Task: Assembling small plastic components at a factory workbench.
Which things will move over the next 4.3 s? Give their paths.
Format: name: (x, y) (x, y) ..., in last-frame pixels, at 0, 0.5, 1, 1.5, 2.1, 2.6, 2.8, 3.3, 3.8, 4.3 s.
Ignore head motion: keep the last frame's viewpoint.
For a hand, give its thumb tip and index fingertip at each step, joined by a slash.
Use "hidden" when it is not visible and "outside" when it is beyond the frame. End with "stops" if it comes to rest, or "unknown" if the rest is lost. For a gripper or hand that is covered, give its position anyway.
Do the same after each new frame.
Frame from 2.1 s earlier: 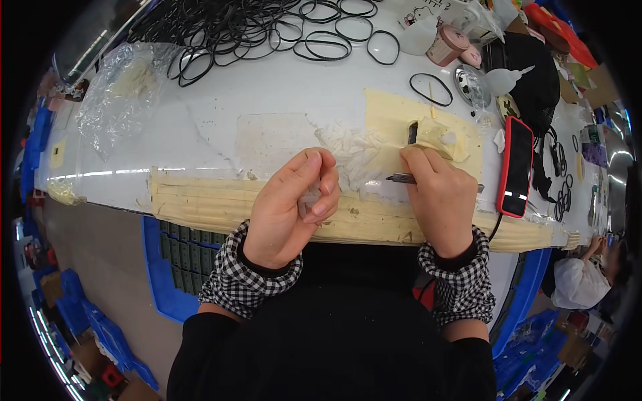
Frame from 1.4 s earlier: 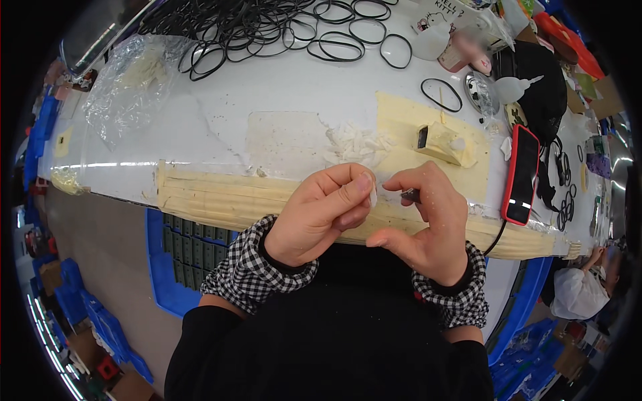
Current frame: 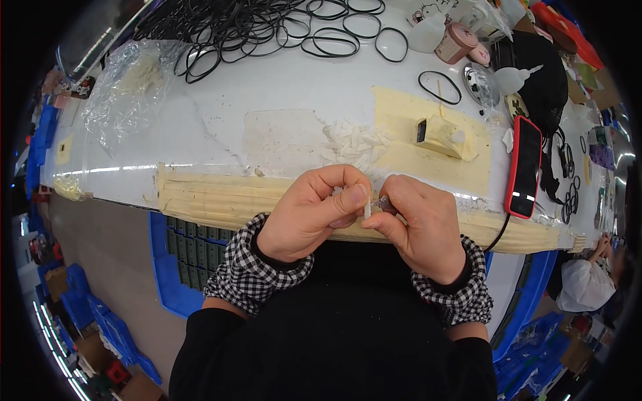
metal craft knife: (385, 204) (391, 203) (395, 177) (412, 181) (402, 199) (379, 193) (378, 193) (377, 194) (391, 195) (380, 187)
bunch of small white plastic parts: hidden hidden (314, 190) (340, 185) hidden hidden hidden hidden hidden (311, 189)
left hand: (361, 187)/(363, 202) (355, 182)/(361, 197) (321, 153)/(339, 153) (367, 173)/(380, 170) (350, 163)/(360, 181) (352, 166)/(359, 189) (352, 167)/(360, 190) (352, 167)/(361, 192) (348, 164)/(359, 191) (310, 145)/(330, 151)
right hand: (359, 225)/(384, 201) (368, 218)/(391, 201) (397, 181)/(396, 171) (389, 180)/(394, 173) (362, 207)/(380, 190) (355, 209)/(385, 194) (354, 208)/(383, 195) (351, 211)/(381, 194) (364, 209)/(391, 196) (372, 194)/(386, 185)

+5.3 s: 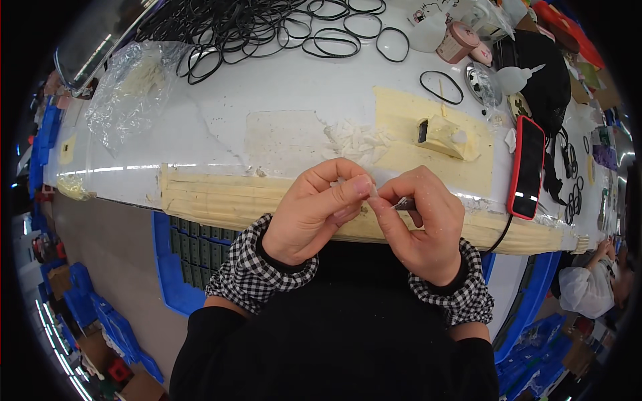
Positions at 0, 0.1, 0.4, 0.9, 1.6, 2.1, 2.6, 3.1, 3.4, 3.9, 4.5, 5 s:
metal craft knife: (405, 204) (400, 197) (383, 197) (381, 200) (381, 201) (379, 202) (392, 181) (417, 182) (397, 229) (381, 194) (379, 196) (369, 200)
bunch of small white plastic parts: hidden hidden hidden hidden hidden hidden (307, 186) (332, 181) hidden hidden hidden hidden
small white plastic part: (373, 190) (363, 194) (364, 200) (363, 201) (363, 201) (363, 201) hidden hidden hidden hidden hidden hidden
small white plastic part: hidden hidden hidden hidden hidden hidden hidden (381, 174) (368, 187) (363, 197) (361, 199) (353, 197)
left hand: (356, 175)/(369, 185) (353, 171)/(363, 189) (356, 171)/(364, 197) (356, 174)/(363, 196) (356, 176)/(362, 196) (356, 177)/(362, 194) (302, 147)/(326, 148) (351, 170)/(368, 167) (356, 168)/(368, 181) (354, 171)/(363, 192) (353, 174)/(361, 193) (346, 170)/(350, 196)
right hand: (369, 209)/(385, 193) (362, 217)/(384, 193) (356, 216)/(388, 198) (357, 214)/(388, 201) (358, 215)/(390, 201) (358, 217)/(391, 206) (389, 187)/(393, 175) (393, 180)/(399, 169) (367, 206)/(379, 192) (359, 210)/(389, 195) (358, 211)/(386, 198) (358, 215)/(378, 199)

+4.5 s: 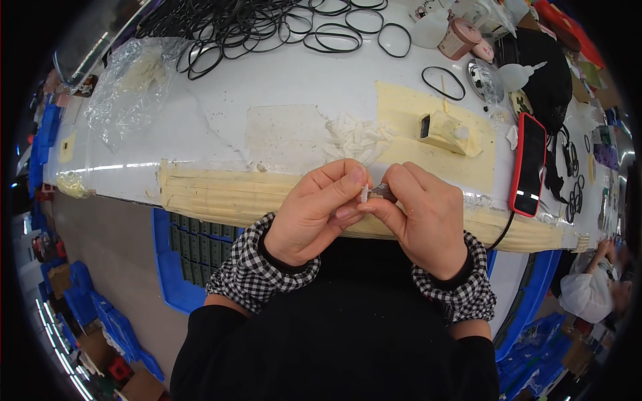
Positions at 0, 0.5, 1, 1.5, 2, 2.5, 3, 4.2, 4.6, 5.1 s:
metal craft knife: (382, 190) (372, 194) (554, 195) (557, 212) (530, 203) (480, 188) (383, 168) (434, 190) (403, 195) (385, 191)
small white plastic part: (364, 193) (356, 192) (346, 189) (347, 194) (338, 200) (344, 179) (336, 174) hidden hidden hidden
left hand: (356, 168)/(365, 188) (349, 164)/(353, 190) (339, 161)/(342, 185) (342, 169)/(346, 188) (334, 173)/(337, 192) (331, 156)/(341, 177) (323, 153)/(335, 172) (352, 165)/(372, 169) (361, 165)/(373, 187) (357, 165)/(368, 190)
right hand: (361, 206)/(389, 193) (361, 210)/(381, 194) (553, 204)/(556, 194) (559, 228)/(559, 231) (584, 229)/(580, 229) (583, 214)/(580, 206) (400, 170)/(384, 147) (395, 181)/(403, 173) (355, 221)/(378, 187) (359, 211)/(393, 194)

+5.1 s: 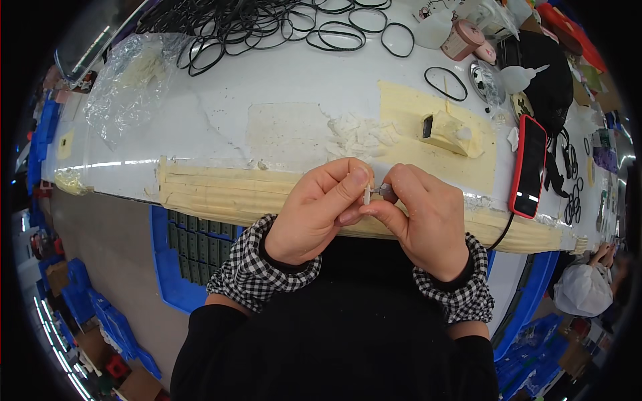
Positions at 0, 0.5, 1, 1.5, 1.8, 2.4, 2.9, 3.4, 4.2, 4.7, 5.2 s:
metal craft knife: (386, 190) (384, 195) (384, 193) (384, 192) (384, 192) (382, 194) (391, 158) (397, 226) (385, 194) (383, 197) (380, 202)
bunch of small white plastic parts: hidden hidden hidden hidden hidden hidden (311, 177) hidden hidden hidden (333, 184)
small white plastic part: hidden hidden hidden hidden hidden hidden hidden (376, 172) (365, 198) (364, 203) (363, 205)
right hand: (360, 211)/(393, 194) (361, 211)/(389, 195) (360, 212)/(390, 194) (361, 210)/(390, 191) (361, 212)/(391, 193) (362, 211)/(391, 194) (395, 165)/(393, 152) (394, 190)/(386, 174) (363, 214)/(391, 194) (362, 217)/(391, 201) (362, 219)/(390, 206)

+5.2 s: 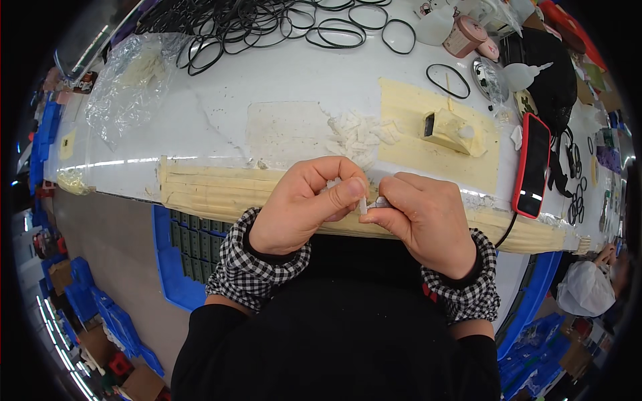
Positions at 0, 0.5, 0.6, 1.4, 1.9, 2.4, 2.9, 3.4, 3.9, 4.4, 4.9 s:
metal craft knife: (380, 202) (379, 201) (386, 196) (398, 169) (424, 192) (420, 203) (385, 185) (384, 189) (383, 188) (412, 169) (383, 165)
bunch of small white plastic parts: (332, 183) (330, 184) (331, 181) (316, 179) (333, 171) hidden hidden hidden hidden hidden (300, 173)
small white plastic part: hidden hidden hidden hidden hidden (371, 176) (365, 190) (365, 194) (364, 193) (344, 168) hidden
left hand: (358, 180)/(362, 195) (359, 179)/(361, 193) (351, 173)/(354, 188) (321, 141)/(331, 152) (364, 163)/(378, 157) (353, 154)/(368, 167) (358, 161)/(363, 189) (358, 165)/(363, 190) (355, 167)/(362, 185) (330, 148)/(346, 163) (300, 131)/(321, 130)
right hand: (361, 219)/(390, 205) (363, 219)/(391, 202) (369, 213)/(392, 195) (405, 172)/(402, 156) (385, 174)/(390, 170) (374, 190)/(387, 178) (359, 205)/(392, 189) (362, 205)/(390, 191) (361, 206)/(391, 191) (387, 175)/(409, 170) (396, 164)/(393, 156)

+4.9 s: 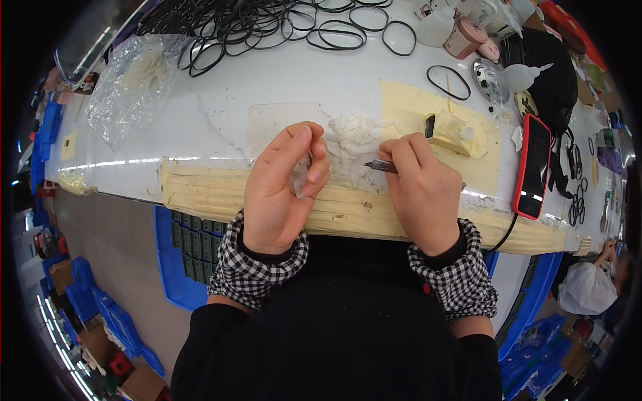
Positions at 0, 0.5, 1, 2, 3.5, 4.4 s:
metal craft knife: (383, 166) (409, 177) (386, 185) (383, 186) (374, 173) (394, 172)
bunch of small white plastic parts: (300, 174) (329, 171) hidden hidden (309, 172) hidden
left hand: (299, 133)/(320, 132) (359, 166)/(367, 160) (356, 163)/(368, 179) (356, 169)/(364, 184) (305, 135)/(330, 140) (349, 154)/(364, 174)
right hand: (396, 165)/(393, 157) (387, 179)/(390, 166) (362, 204)/(391, 185) (359, 208)/(387, 191) (382, 179)/(379, 167) (364, 199)/(389, 168)

